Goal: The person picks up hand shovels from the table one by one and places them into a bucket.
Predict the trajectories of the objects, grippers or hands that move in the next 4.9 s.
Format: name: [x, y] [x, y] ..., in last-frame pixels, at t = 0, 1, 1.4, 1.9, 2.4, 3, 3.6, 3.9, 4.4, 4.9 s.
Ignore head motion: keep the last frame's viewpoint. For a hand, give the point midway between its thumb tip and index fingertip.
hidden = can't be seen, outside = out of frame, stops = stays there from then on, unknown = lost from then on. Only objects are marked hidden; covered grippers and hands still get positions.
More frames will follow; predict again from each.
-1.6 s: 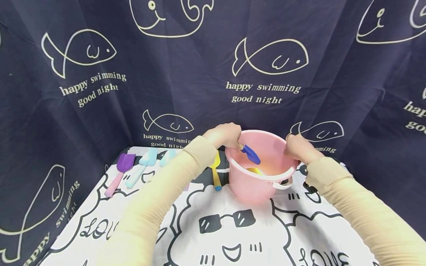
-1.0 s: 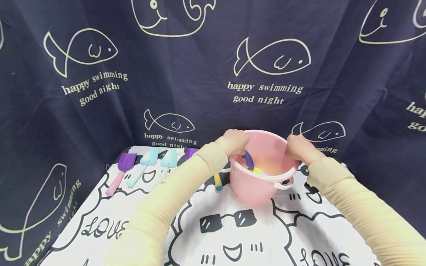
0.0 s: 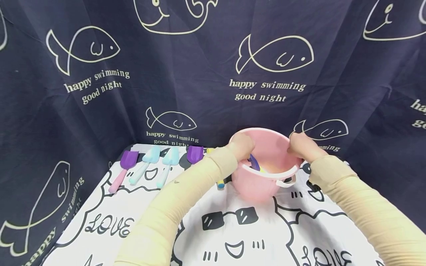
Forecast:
left hand: [250, 153] [250, 158] [253, 156] [256, 151] [253, 147] [232, 150] [193, 153] [173, 156] [137, 166] [125, 174]

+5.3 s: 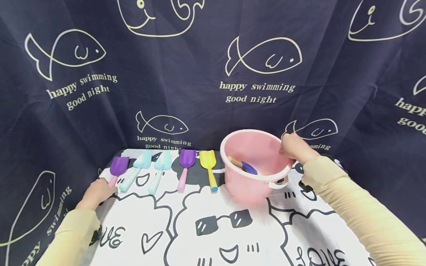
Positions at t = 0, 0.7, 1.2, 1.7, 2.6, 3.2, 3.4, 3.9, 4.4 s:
purple shovel with pink handle: [115, 176] [114, 177] [114, 174] [111, 171] [117, 157] [112, 154] [115, 154] [151, 145] [213, 142]
left hand: [112, 186] [113, 186] [111, 179] [109, 174] [118, 158] [127, 148] [134, 145] [160, 138] [195, 141]

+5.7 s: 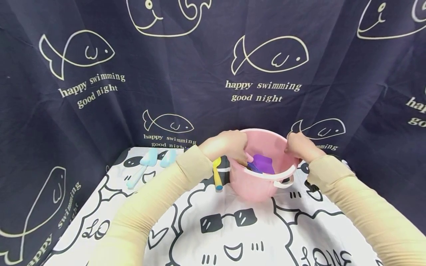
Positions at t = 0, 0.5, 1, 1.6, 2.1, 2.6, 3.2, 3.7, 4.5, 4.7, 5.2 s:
purple shovel with pink handle: [254, 160] [258, 167] [261, 169] [261, 170] [261, 169] [261, 169] [259, 169] [255, 168] stops
left hand: [249, 159] [255, 164] [259, 166] [259, 167] [258, 169] [257, 168] [257, 166] [257, 161] [236, 152] [221, 154] [182, 160]

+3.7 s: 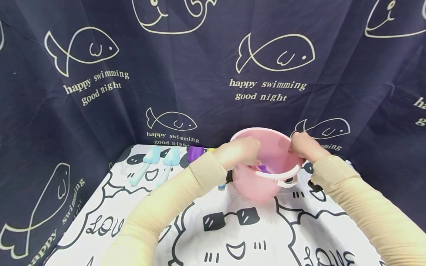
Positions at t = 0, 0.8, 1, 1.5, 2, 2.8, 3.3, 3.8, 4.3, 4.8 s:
light blue shovel: [147, 164] [147, 164] [147, 164] [147, 164] [147, 164] [149, 164] [149, 163] [149, 162] [147, 160] [148, 154]
left hand: [261, 160] [240, 151] [225, 152] [186, 159] [159, 164] [143, 174] [142, 173] [142, 171] [141, 167] [143, 158]

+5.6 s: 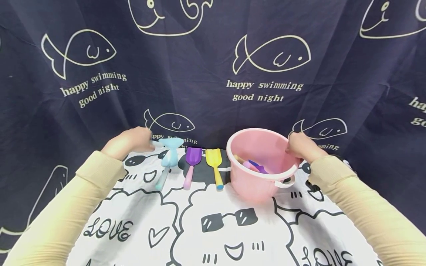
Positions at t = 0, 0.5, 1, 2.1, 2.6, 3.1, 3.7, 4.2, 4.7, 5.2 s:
light blue shovel: [160, 143] [184, 133] [213, 129] [251, 146] [255, 156] [257, 160] [259, 164] [260, 166] stops
left hand: [151, 148] [174, 136] [202, 131] [248, 147] [253, 155] [255, 157] [257, 161] stops

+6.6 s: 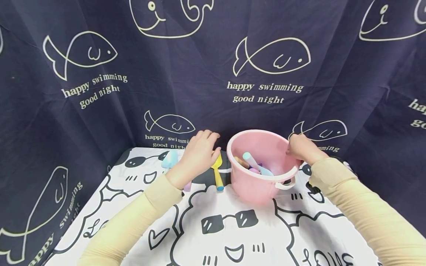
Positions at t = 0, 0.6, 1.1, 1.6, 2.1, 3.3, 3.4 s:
left hand: [222, 142] [190, 150] [167, 163] [165, 175] [168, 175] [165, 177] [164, 175]

